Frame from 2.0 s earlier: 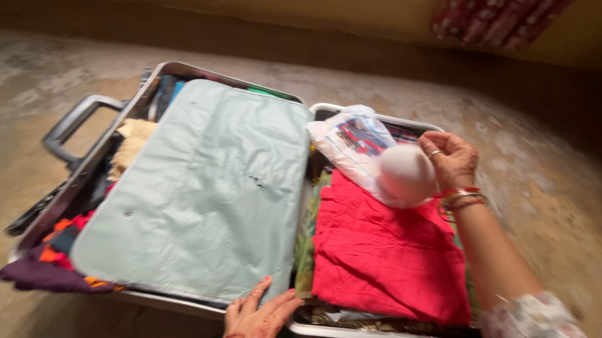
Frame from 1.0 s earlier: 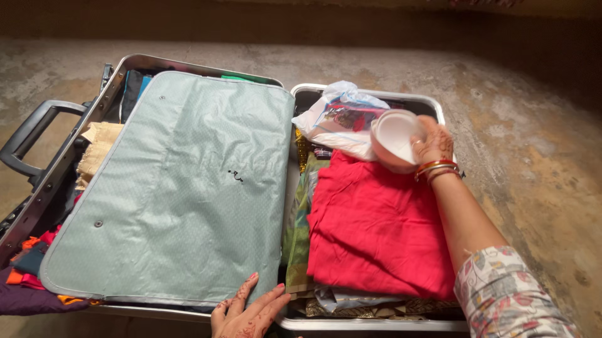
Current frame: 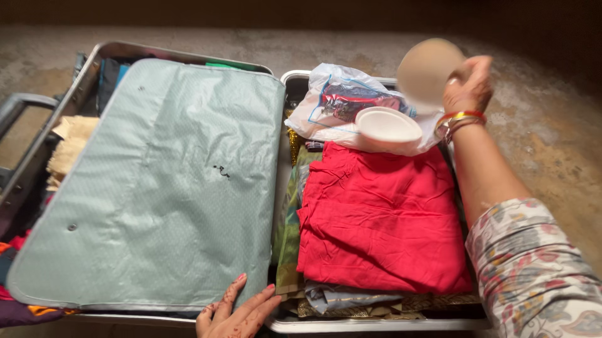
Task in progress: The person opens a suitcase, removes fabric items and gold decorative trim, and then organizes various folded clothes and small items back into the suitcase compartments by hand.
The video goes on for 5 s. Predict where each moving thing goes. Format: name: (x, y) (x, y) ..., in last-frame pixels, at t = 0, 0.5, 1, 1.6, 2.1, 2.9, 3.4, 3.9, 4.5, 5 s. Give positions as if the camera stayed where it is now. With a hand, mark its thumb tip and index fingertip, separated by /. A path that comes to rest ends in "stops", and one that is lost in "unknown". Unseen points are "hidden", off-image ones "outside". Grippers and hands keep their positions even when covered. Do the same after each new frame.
grey suitcase divider flap: (171, 188) (171, 188) (171, 188) (171, 188) (171, 188) (171, 188) (197, 184) (356, 114) (389, 198) (360, 196)
stack of round white cup pads: (414, 94) (377, 138) (338, 130) (390, 97) (298, 115) (298, 118) (298, 118) (298, 118) hidden hidden
white plastic bag with fabric inside: (348, 106) (348, 106) (315, 97) (339, 103) (373, 107) (360, 112) (371, 109) (371, 109) hidden hidden
left hand: (256, 306)/(273, 292) (252, 308)/(270, 290) (250, 308)/(266, 291) (246, 312)/(266, 287) (264, 321)/(271, 291) (256, 303)/(268, 291) (93, 246)/(42, 234) (347, 186)/(337, 182) (447, 278)/(453, 263) (405, 256)/(391, 241)
right hand: (455, 79)/(468, 65) (388, 148)/(395, 117) (345, 120)/(340, 97) (410, 81)/(416, 72) (292, 148)/(284, 133) (327, 128)/(324, 110) (416, 194)/(419, 165) (439, 248)/(448, 220) (451, 260)/(456, 239) (409, 274)/(432, 247)

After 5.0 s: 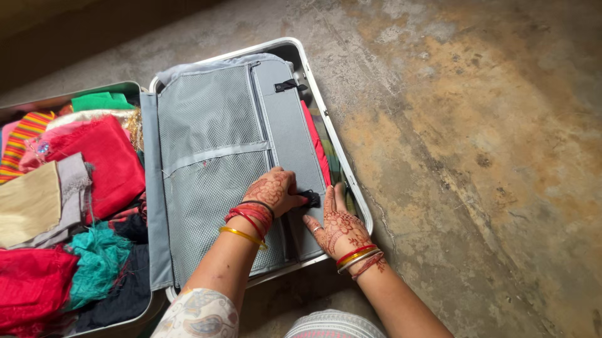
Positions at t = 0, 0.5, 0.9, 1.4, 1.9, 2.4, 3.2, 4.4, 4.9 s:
grey hard-shell suitcase: (158, 192) (158, 192) (158, 192) (158, 192) (167, 194) (172, 181) (175, 178) (179, 195) (133, 151)
grey suitcase divider flap: (235, 167) (237, 165) (236, 169) (238, 171) (234, 169) (234, 172) (240, 168) outside outside
left hand: (304, 202)/(291, 194) (339, 186)/(335, 183) (345, 186)/(340, 182) (337, 211)/(341, 207) (346, 206)/(342, 206) (332, 145)/(332, 138) (325, 110)/(325, 106) (88, 308)/(66, 285) outside
right hand: (306, 217)/(333, 184) (311, 222)/(327, 202) (319, 235)/(326, 205) (308, 264)/(311, 223) (338, 158)/(351, 130) (346, 193)/(360, 163) (341, 198)/(358, 169) (359, 171)/(368, 158) (242, 242)/(214, 210)

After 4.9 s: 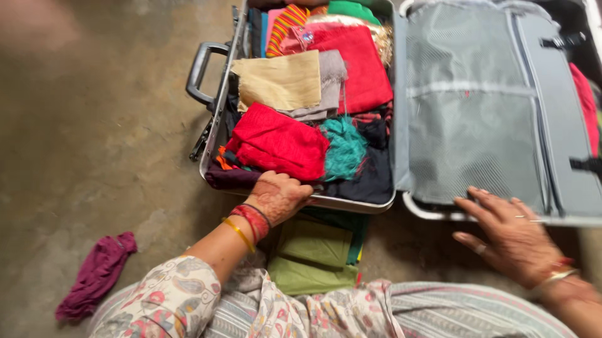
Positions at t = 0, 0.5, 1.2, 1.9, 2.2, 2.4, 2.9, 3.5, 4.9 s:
grey hard-shell suitcase: (395, 108) (355, 136) (352, 159) (346, 170) (340, 167) (343, 163) (341, 169) (349, 157) (333, 160)
dark green and yellow folded cloth stack: (343, 227) (343, 227) (425, 290) (470, 284) stops
olive green folded cloth: (312, 258) (312, 258) (312, 258) (312, 258) (312, 258) (307, 320) (306, 314) hidden (478, 334)
red, orange and purple cloth stack: (276, 144) (276, 144) (276, 144) (276, 144) (276, 144) (276, 144) (276, 144) (276, 144) (449, 227)
left hand: (309, 203)/(300, 199) (380, 218)/(369, 221) (379, 252)/(373, 231) (346, 286)/(333, 264) (359, 275)/(348, 257) (360, 272)/(350, 255) (361, 271)/(352, 252) (363, 280)/(353, 257) (368, 289)/(357, 270)
right hand: (466, 232)/(467, 195) (450, 210)/(460, 198) (433, 296)/(446, 272) (405, 332)/(403, 310) outside/(362, 323) (347, 331)/(341, 313) outside/(345, 326) outside/(488, 333) (491, 225)/(474, 202)

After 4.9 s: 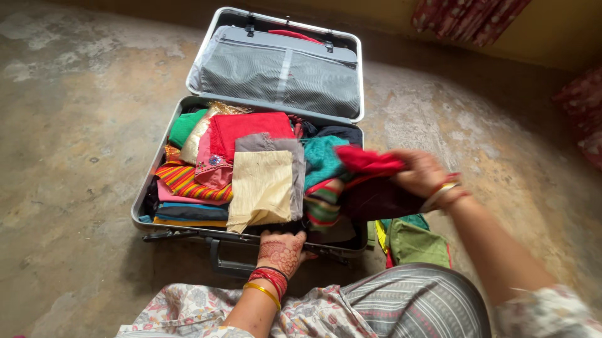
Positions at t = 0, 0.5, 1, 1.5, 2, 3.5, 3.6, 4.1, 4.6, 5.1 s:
red, orange and purple cloth stack: (374, 178) (447, 193) (428, 203) (428, 203) (428, 203) hidden hidden hidden hidden hidden
teal and striped cloth bundle: (323, 164) (323, 164) (334, 166) (420, 115) (380, 165) stops
red and pink cloth bundle: (243, 136) (243, 136) (243, 136) (243, 136) (243, 136) (241, 138) (240, 136) (370, 116) (466, 193) (415, 193)
shiny gold cloth: (200, 131) (200, 131) (200, 131) (200, 131) (200, 131) (200, 131) (200, 131) (253, 136) (377, 154) (366, 146)
right hand: (398, 175)/(384, 160) (453, 216)/(442, 207) (353, 235)/(322, 190) (437, 158)/(442, 144) (372, 190)/(368, 168) (272, 179)/(263, 140) (265, 172)/(255, 137) (431, 135)/(430, 114) (467, 222)/(474, 210) (387, 172)/(376, 141)

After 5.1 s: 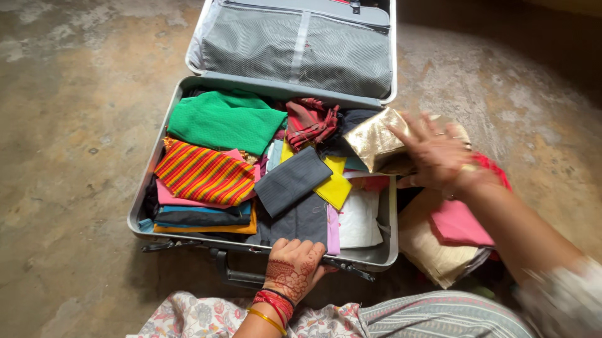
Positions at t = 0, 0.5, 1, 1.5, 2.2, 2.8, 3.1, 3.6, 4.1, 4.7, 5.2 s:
shiny gold cloth: (395, 141) (459, 171) (449, 146) stops
dark grey folded cloth stack: (294, 192) (294, 192) (289, 194) (375, 142) (476, 224) stops
yellow, purple, green and plaid cloth bundle: (309, 141) (309, 141) (309, 141) (309, 141) (309, 141) (290, 147) (317, 126) (497, 195) (494, 212) stops
maroon, mustard and lavender cloth stack: hidden hidden hidden hidden hidden hidden (301, 157) (301, 157) (301, 157) (297, 161) (328, 161)
right hand: (417, 169)/(404, 131) (488, 207)/(482, 203) (318, 220)/(288, 218) (398, 168)/(386, 144) (459, 218)/(455, 183) (295, 181)/(281, 148) (340, 152)/(332, 120) (489, 234)/(478, 191) (403, 191)/(403, 163) (302, 164)/(301, 148) (348, 150)/(336, 134)

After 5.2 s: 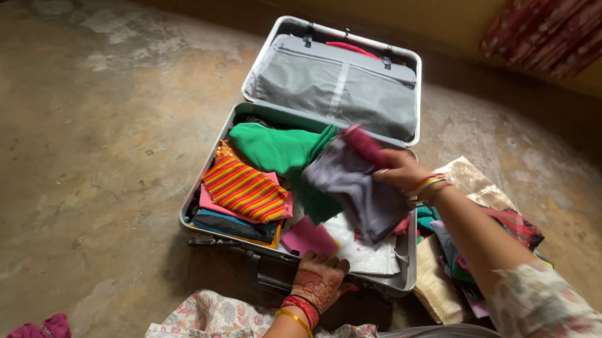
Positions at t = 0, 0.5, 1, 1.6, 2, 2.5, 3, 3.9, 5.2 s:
grey hard-shell suitcase: (318, 155) (317, 157) (315, 151) (312, 148) (318, 150) (320, 153) (332, 164) (348, 162) (348, 162)
maroon, mustard and lavender cloth stack: (357, 183) (274, 128) (245, 186) stops
bright green cloth: (280, 150) (280, 150) (280, 150) (280, 150) (294, 137) (358, 170) (433, 204) (561, 243) (461, 246)
left hand: (355, 289)/(341, 271) (351, 289)/(342, 275) (355, 293)/(342, 279) (346, 294)/(341, 278) (353, 288)/(343, 277) (362, 285)/(345, 272) (382, 300)/(361, 279) (362, 234)/(352, 177) (288, 187)/(292, 180)
right hand: (376, 176)/(366, 161) (321, 145)/(312, 116) (313, 198)/(304, 173) (357, 187)/(357, 166) (299, 173)/(302, 155) (379, 133)/(374, 130) (410, 155)/(399, 151) (399, 163)/(380, 172) (413, 192)/(401, 178)

